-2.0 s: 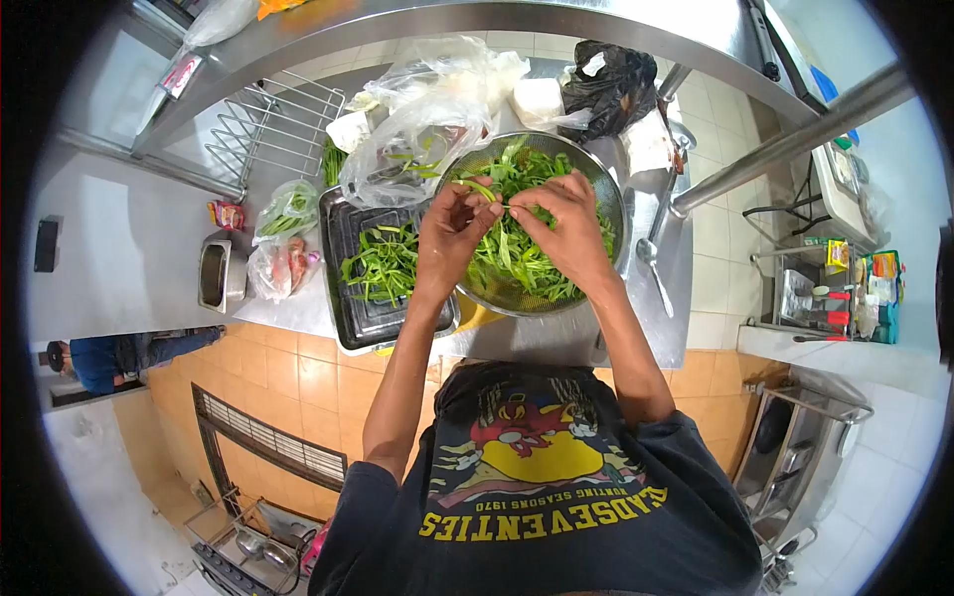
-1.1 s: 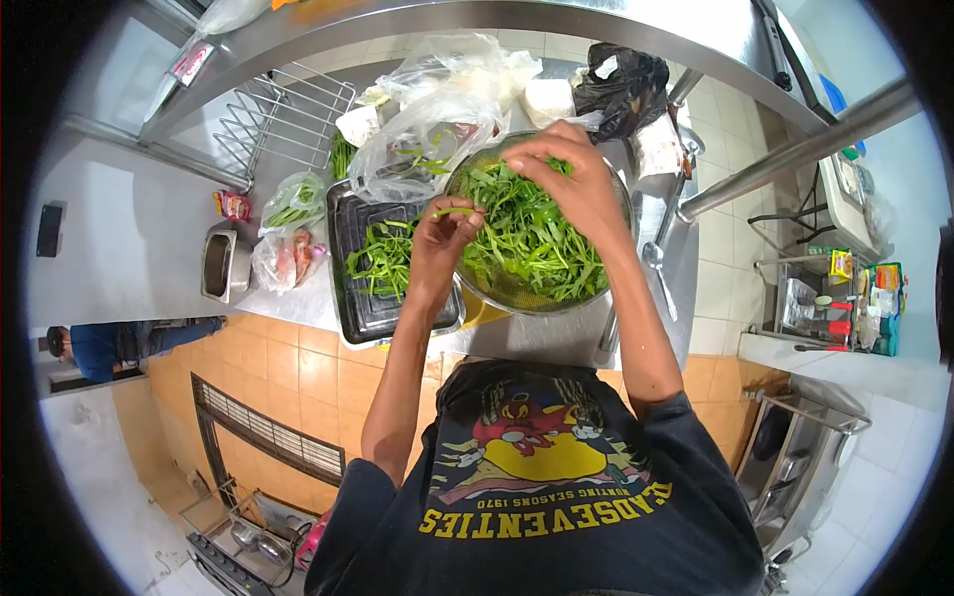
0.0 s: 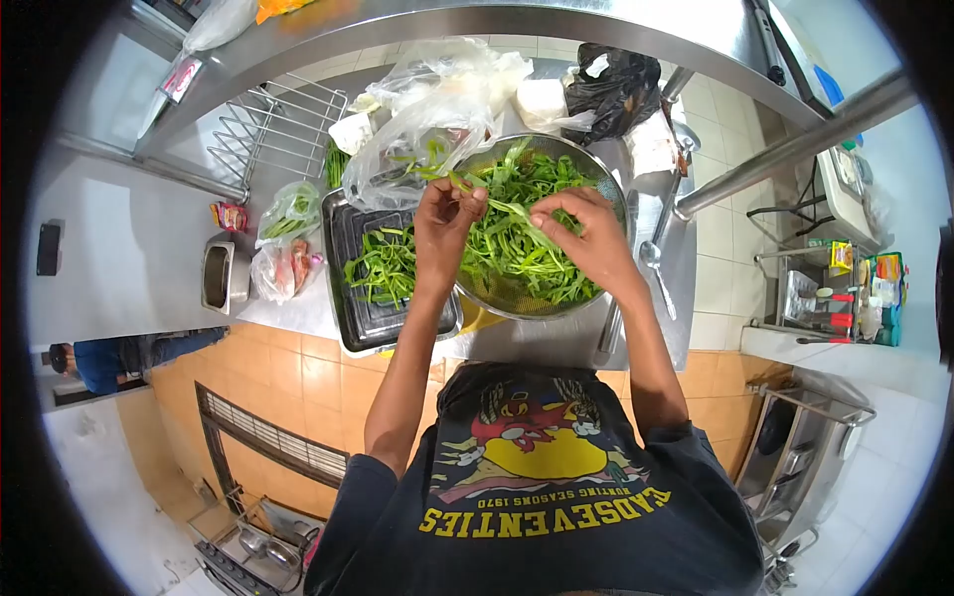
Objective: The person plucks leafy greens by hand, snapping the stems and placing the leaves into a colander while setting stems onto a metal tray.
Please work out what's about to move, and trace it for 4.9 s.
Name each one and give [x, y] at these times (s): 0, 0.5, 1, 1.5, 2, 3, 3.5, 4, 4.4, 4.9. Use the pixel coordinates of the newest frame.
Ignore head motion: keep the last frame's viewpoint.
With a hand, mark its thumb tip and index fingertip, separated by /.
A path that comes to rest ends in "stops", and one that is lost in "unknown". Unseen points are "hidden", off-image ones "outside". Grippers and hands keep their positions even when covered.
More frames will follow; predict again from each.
leafy green stem: [489, 200] [494, 204] [507, 204] [511, 211] [514, 211] [463, 223] [456, 219] [494, 202] stops
left hand: [479, 193]/[468, 193] [489, 199]/[483, 187] [489, 200]/[491, 187] [512, 218]/[510, 206] [514, 226]/[507, 225] [463, 238]/[461, 232] [459, 231]/[460, 225] [473, 194]/[479, 194] [469, 195]/[475, 198] [484, 202]/[477, 187]
right hand: [538, 221]/[542, 213] [536, 217]/[531, 201] [569, 198]/[551, 196] [530, 227]/[528, 212] [526, 216]/[526, 213] [457, 125]/[460, 115] [483, 155]/[478, 146] [533, 232]/[524, 221] [547, 219]/[536, 208] [526, 220]/[526, 210]

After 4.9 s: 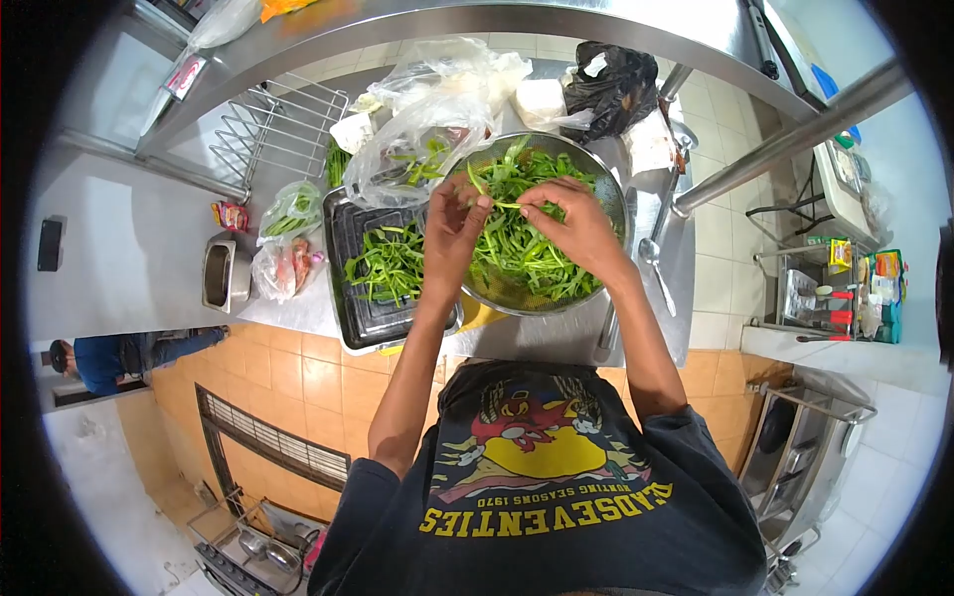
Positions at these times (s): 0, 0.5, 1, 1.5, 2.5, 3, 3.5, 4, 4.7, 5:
leafy green stem: [496, 203] [517, 208] [514, 213] [514, 208] hidden hidden hidden hidden hidden hidden
small green sprig: hidden hidden hidden hidden hidden [528, 193] [476, 193] [465, 189] [371, 252] hidden
left hand: [484, 197]/[477, 183] [508, 218]/[504, 208] [512, 224]/[504, 212] [510, 216]/[509, 208] [357, 241]/[360, 229] [402, 227]/[403, 217] [483, 210]/[473, 185] [464, 204]/[458, 184] [379, 251]/[371, 236] [377, 244]/[374, 233]
right hand: [525, 214]/[526, 205] [533, 211]/[532, 202] [527, 215]/[527, 209] [528, 209]/[527, 204] [569, 198]/[564, 190] [541, 184]/[535, 181] [486, 199]/[481, 191] [486, 189]/[479, 182] [574, 207]/[568, 196] [582, 206]/[575, 194]

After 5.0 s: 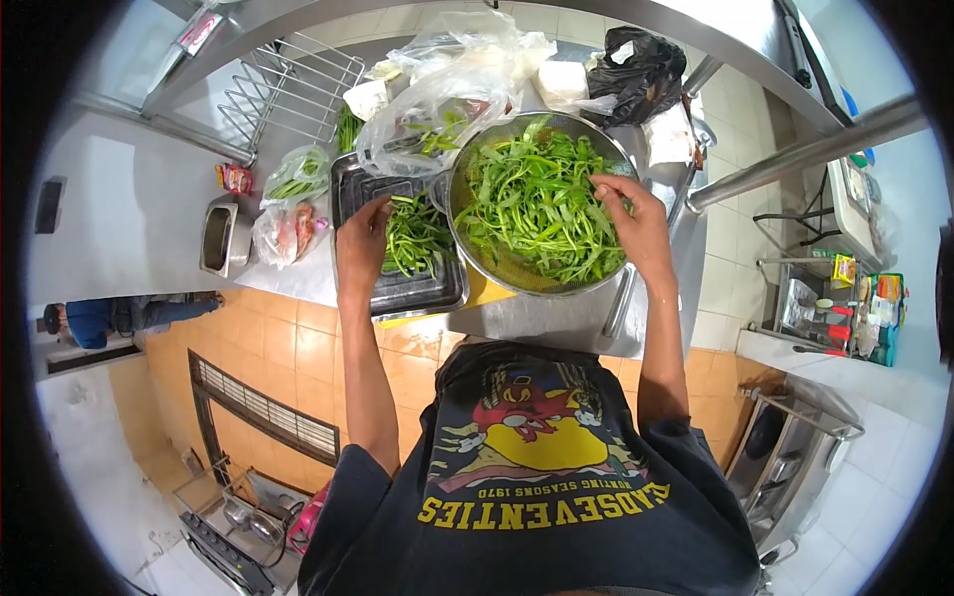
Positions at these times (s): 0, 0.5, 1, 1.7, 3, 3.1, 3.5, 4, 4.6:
long branching leafy stalk: hidden hidden hidden hidden [557, 172] [556, 175] [545, 169] [501, 155] [507, 160]
left hand: [386, 212]/[383, 200] [390, 216]/[385, 198] [464, 193]/[455, 182] [483, 145]/[488, 124] [511, 171]/[502, 139] [510, 177]/[502, 150] [527, 200]/[524, 181] [512, 182]/[509, 171] [511, 184]/[514, 172]
right hand: [603, 190]/[597, 178] [606, 194]/[601, 182] [601, 200]/[598, 189] [590, 181]/[584, 170] [565, 169]/[554, 173] [569, 169]/[556, 172] [579, 167]/[566, 164] [572, 181]/[560, 176] [575, 189]/[568, 183]

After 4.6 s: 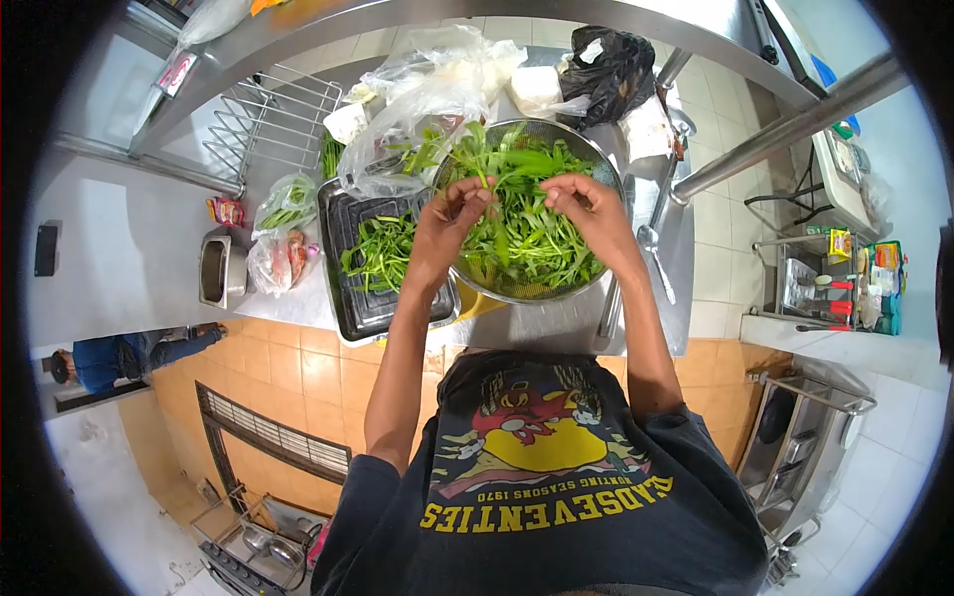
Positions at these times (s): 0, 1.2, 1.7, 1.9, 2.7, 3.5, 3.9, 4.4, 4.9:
long branching leafy stalk: [481, 173] [467, 180] [476, 185] [478, 183] [441, 216] [454, 201] [476, 180] [458, 185] [459, 186]
left hand: [487, 196]/[490, 184] [499, 207]/[475, 168] [503, 212]/[483, 171] [498, 209]/[479, 169] [463, 231]/[442, 201] [486, 229]/[469, 192] [500, 213]/[479, 169] [462, 198]/[444, 181] [467, 201]/[451, 184]
right hand: [551, 195]/[544, 189] [549, 210]/[543, 181] [524, 213]/[525, 206] [523, 215]/[524, 207] [510, 137]/[516, 132] [527, 165]/[517, 163] [533, 232]/[519, 207] [546, 220]/[532, 206] [544, 217]/[527, 208]

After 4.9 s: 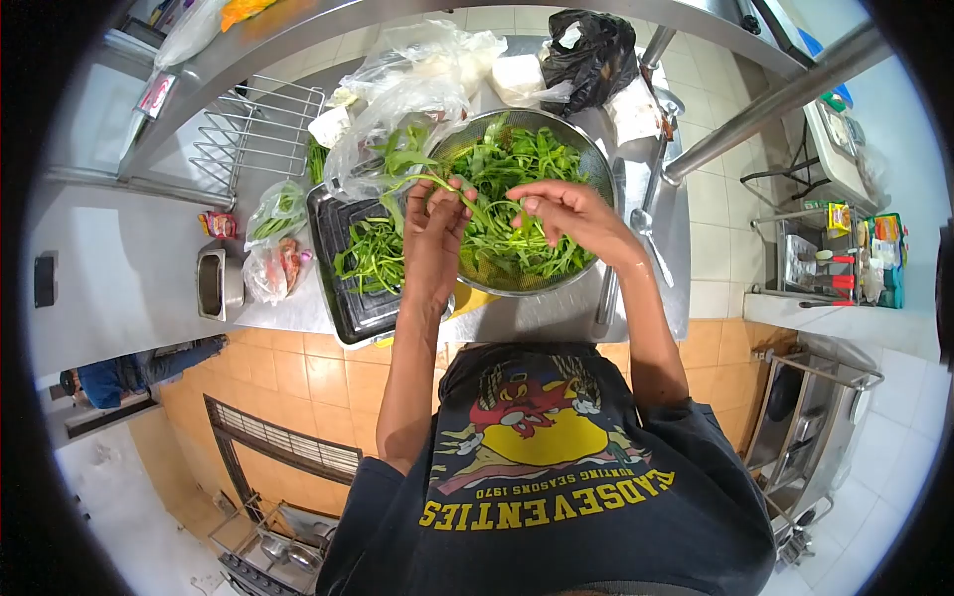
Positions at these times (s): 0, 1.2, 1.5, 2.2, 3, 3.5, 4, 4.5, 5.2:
long branching leafy stalk: [441, 182] [421, 215] [435, 210] [492, 197] [497, 195] [506, 210] stops
left hand: [450, 196]/[433, 180] [440, 233]/[433, 220] [453, 229]/[452, 219] [491, 226]/[487, 212] [490, 217]/[484, 208] [500, 231]/[492, 218] [492, 233]/[489, 216] [490, 224]/[481, 212] [481, 232]/[475, 215]
right hand: [529, 207]/[512, 199] [408, 110]/[400, 102] [448, 117]/[441, 109] [524, 195]/[516, 180] [531, 200]/[528, 188] [524, 211]/[515, 198] [528, 210]/[515, 196] [531, 213]/[515, 189] [528, 227]/[513, 191]

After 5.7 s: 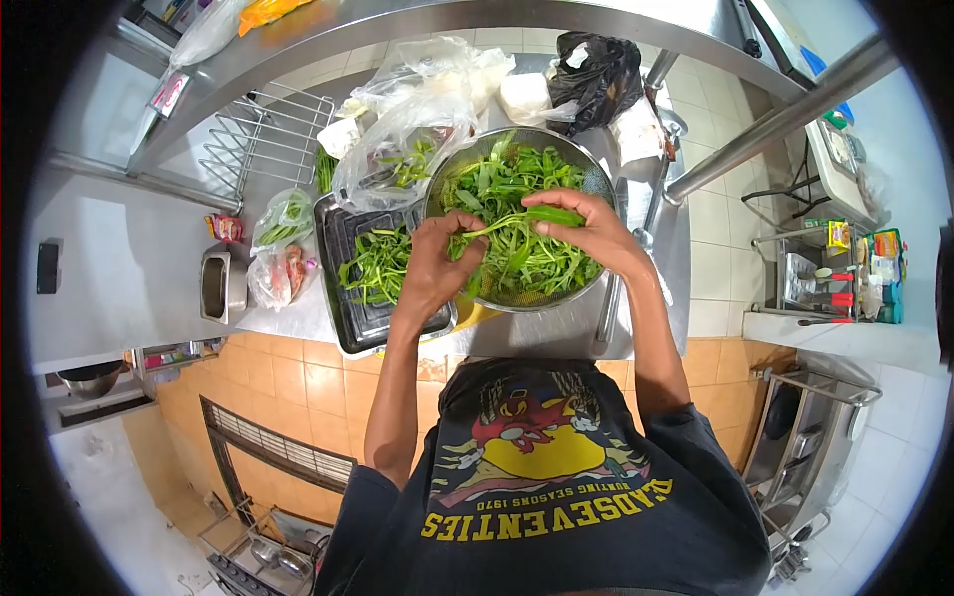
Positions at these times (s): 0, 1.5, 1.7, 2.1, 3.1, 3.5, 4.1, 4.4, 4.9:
long branching leafy stalk: [510, 219] [502, 235] [502, 235] [500, 233] [449, 265] [458, 265] [482, 237] [455, 218] [446, 208]
narrow green leaf with stalk: hidden hidden hidden hidden [411, 103] [383, 150] [439, 124] hidden hidden
left hand: [482, 246]/[477, 230] [493, 248]/[490, 234] [494, 244]/[490, 232] [491, 234]/[488, 229] [440, 251]/[443, 251] [450, 251]/[453, 251] [472, 232]/[468, 217] [434, 214]/[434, 194] [433, 203]/[423, 187]
right hand: [538, 233]/[525, 202] [520, 239]/[516, 230] [519, 238]/[518, 230] [509, 233]/[512, 225] [451, 104]/[450, 97] [388, 133]/[391, 122] [474, 110]/[473, 100] [557, 133]/[557, 125] [534, 197]/[531, 183]

